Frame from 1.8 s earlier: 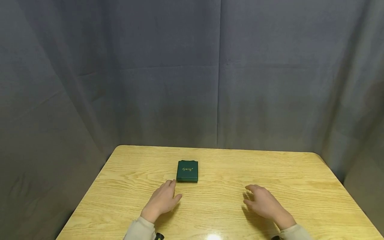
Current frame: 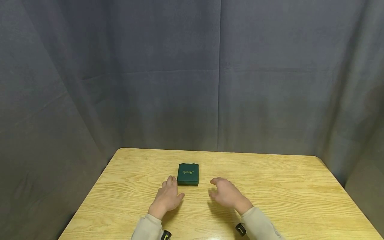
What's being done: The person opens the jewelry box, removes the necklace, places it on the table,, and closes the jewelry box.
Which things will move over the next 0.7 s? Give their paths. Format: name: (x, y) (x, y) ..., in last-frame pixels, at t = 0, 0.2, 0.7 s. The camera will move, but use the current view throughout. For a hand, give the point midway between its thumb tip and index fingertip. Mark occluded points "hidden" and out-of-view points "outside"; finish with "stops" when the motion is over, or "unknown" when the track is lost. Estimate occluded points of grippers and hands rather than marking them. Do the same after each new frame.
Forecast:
right hand: (210, 184) (206, 183) (201, 182)

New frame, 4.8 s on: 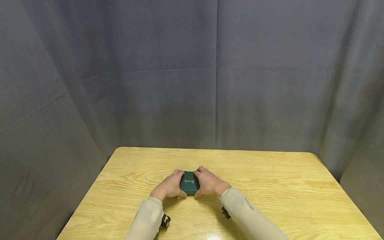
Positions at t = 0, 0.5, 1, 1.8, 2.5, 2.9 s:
green jewelry box lid with gold lettering: (190, 182) (191, 184) (192, 187) (196, 190) (199, 191) (200, 192)
green jewelry box base with black lining: (190, 194) (191, 196) (193, 199) (197, 202) (199, 204) (200, 205)
left hand: (188, 179) (188, 181) (190, 183) (193, 187) (195, 188) (196, 189)
right hand: (194, 181) (196, 183) (198, 185) (201, 189) (203, 190) (204, 191)

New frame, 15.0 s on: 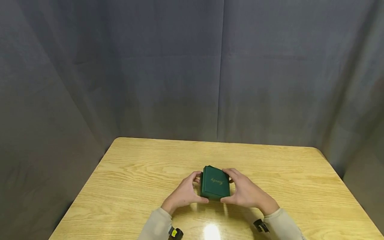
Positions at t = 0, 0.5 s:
green jewelry box lid with gold lettering: (216, 182) (224, 180)
green jewelry box base with black lining: (207, 194) (205, 185)
right hand: (220, 180) (228, 178)

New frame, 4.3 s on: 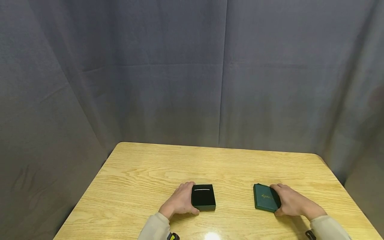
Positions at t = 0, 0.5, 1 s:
right hand: (268, 196) (267, 195) (256, 189)

